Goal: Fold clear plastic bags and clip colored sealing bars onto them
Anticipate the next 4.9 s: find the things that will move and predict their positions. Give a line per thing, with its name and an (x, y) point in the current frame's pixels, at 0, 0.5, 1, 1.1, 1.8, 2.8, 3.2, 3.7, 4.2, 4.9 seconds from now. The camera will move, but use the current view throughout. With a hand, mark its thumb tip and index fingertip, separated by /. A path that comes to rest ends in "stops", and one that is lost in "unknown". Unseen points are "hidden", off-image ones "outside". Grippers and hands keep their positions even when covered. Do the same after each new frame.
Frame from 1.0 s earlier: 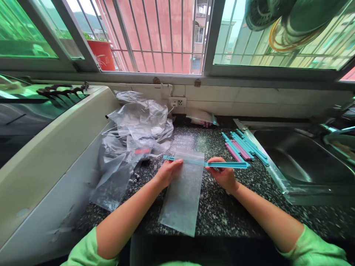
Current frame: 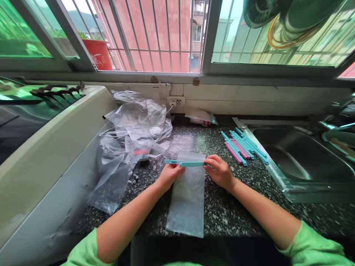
small folded clear plastic bag: (187, 194) (190, 195) (191, 190) (191, 190) (188, 194) (195, 178) (195, 180) (186, 193) (187, 181) (187, 189)
teal sealing bar: (189, 163) (189, 163) (192, 160) (192, 160) (192, 163) (201, 152) (200, 152) (190, 163) (182, 156) (185, 158)
left hand: (188, 164)/(184, 168) (189, 165)/(183, 170) (183, 160)/(180, 161) (182, 159)/(180, 160) (184, 161)/(181, 165) (190, 170)/(186, 179) (191, 172)/(185, 178) (188, 165)/(185, 164) (180, 158)/(176, 159) (183, 160)/(182, 158)
right hand: (206, 166)/(202, 162) (204, 166)/(200, 163) (205, 164)/(202, 161) (205, 164)/(204, 159) (202, 165)/(204, 166) (212, 156)/(213, 158) (212, 156)/(212, 157) (201, 166)/(202, 166) (195, 178)/(199, 183) (203, 159)/(202, 152)

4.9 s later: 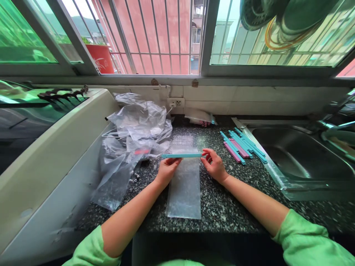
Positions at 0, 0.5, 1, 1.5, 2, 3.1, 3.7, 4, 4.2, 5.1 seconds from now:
small folded clear plastic bag: (185, 184) (183, 183) (191, 159) (196, 134) (198, 120) (201, 116) stops
teal sealing bar: (183, 156) (184, 156) (192, 138) (208, 120) (214, 115) (216, 119) stops
large clear plastic bag with white label: (143, 135) (143, 135) (143, 135) (143, 135) (143, 135) (143, 135) (143, 135) (147, 134) (156, 130) (207, 162)
left hand: (182, 159)/(181, 157) (184, 159)/(183, 161) (188, 154)/(187, 156) (186, 140)/(186, 141) (190, 128)/(191, 130) unknown
right hand: (202, 158)/(201, 151) (198, 159)/(196, 157) (205, 143)/(205, 141) (214, 131)/(216, 129) (215, 126)/(217, 125) (216, 124)/(218, 126) (165, 150)/(163, 148) (169, 144)/(169, 145) (184, 144)/(182, 143) (231, 188)/(230, 190)

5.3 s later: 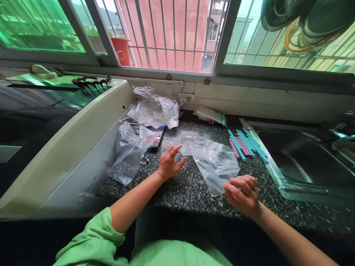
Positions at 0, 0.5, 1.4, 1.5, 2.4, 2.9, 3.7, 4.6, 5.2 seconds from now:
large clear plastic bag with white label: (211, 159) (220, 170) (208, 187) (206, 187) (207, 184) (222, 179) (210, 194) (204, 180) (200, 172)
left hand: (184, 157)/(180, 146) (178, 151)/(181, 150) (136, 203)/(148, 207) (136, 206)/(149, 210) (175, 176)/(183, 167) (187, 152)/(193, 148) (170, 171)/(178, 169) (168, 188)/(175, 187) (162, 145)/(167, 143)
right hand: (227, 186)/(225, 187) (231, 202)/(226, 205) (277, 193)/(275, 192) (269, 189)/(266, 188) (228, 156)/(225, 153) (256, 163)/(262, 166) (245, 179)/(248, 182) (237, 176)/(237, 178) (240, 141)/(242, 147)

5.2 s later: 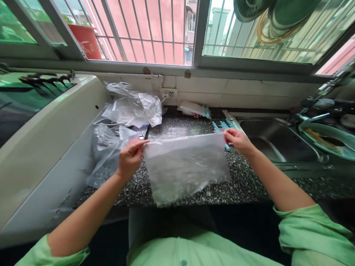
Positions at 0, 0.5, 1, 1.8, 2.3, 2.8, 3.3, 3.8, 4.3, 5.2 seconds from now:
large clear plastic bag with white label: (187, 166) (172, 130) (176, 164) (196, 169) (200, 171) (198, 173) (184, 181) (182, 182) (183, 153) (182, 150)
left hand: (144, 144)/(149, 141) (143, 148)/(148, 147) (183, 204)/(185, 206) (160, 187)/(162, 174) (174, 170)/(181, 167) (177, 172)/(184, 166) (165, 178)/(171, 177) (167, 178)/(170, 179) (169, 163)/(167, 167) (168, 159)/(167, 153)
right hand: (222, 132)/(225, 137) (220, 127)/(221, 128) (207, 151)/(204, 149) (224, 180)/(217, 180) (228, 181)/(225, 179) (229, 178)/(227, 175) (210, 167)/(206, 168) (213, 175)/(205, 173) (206, 165)/(210, 173) (206, 162)/(205, 164)

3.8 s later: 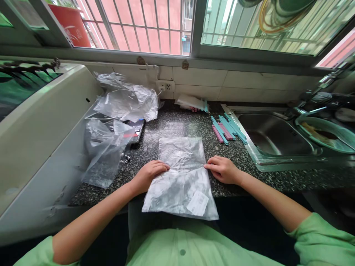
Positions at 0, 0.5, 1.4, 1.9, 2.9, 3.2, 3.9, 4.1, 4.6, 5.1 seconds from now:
large clear plastic bag with white label: (181, 177) (182, 148) (180, 145) (178, 144) (182, 153) (183, 155) (184, 156) (183, 155) (177, 149) (176, 149)
left hand: (165, 174)/(168, 174) (167, 158)/(165, 162) (166, 154)/(165, 148) (165, 153)/(163, 146) (161, 157)/(158, 144) (163, 157)/(162, 143) (183, 178)/(185, 159) (182, 174)/(181, 165) (180, 164)/(178, 162) (182, 161)/(181, 162)
right hand: (211, 169)/(204, 167) (205, 160)/(209, 168) (204, 156)/(204, 158) (202, 155)/(203, 158) (208, 164)/(207, 167) (208, 158)/(211, 161) (202, 140)/(201, 142) (200, 150)/(200, 152) (201, 157)/(197, 155) (200, 157)/(195, 151)

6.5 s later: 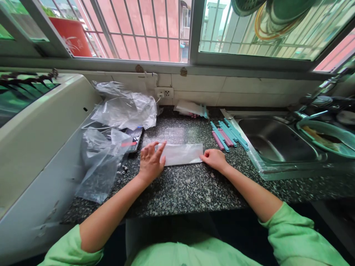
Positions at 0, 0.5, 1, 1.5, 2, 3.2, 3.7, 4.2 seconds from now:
large clear plastic bag with white label: (177, 154) (179, 178) (186, 185) (184, 184) (174, 178) (178, 165) (186, 151) (176, 171)
left hand: (164, 155)/(166, 143) (184, 165)/(187, 163) (189, 175)/(188, 170) (182, 157)/(178, 145) (180, 152)/(177, 153) (171, 145)/(172, 146) (184, 164)/(182, 166) (178, 153)/(179, 158)
right hand: (201, 155)/(205, 160) (194, 156)/(198, 156) (195, 156)/(198, 155) (191, 154)/(192, 154) (185, 150)/(189, 151) (179, 168)/(179, 168) (182, 154)/(183, 154) (178, 160)/(179, 162)

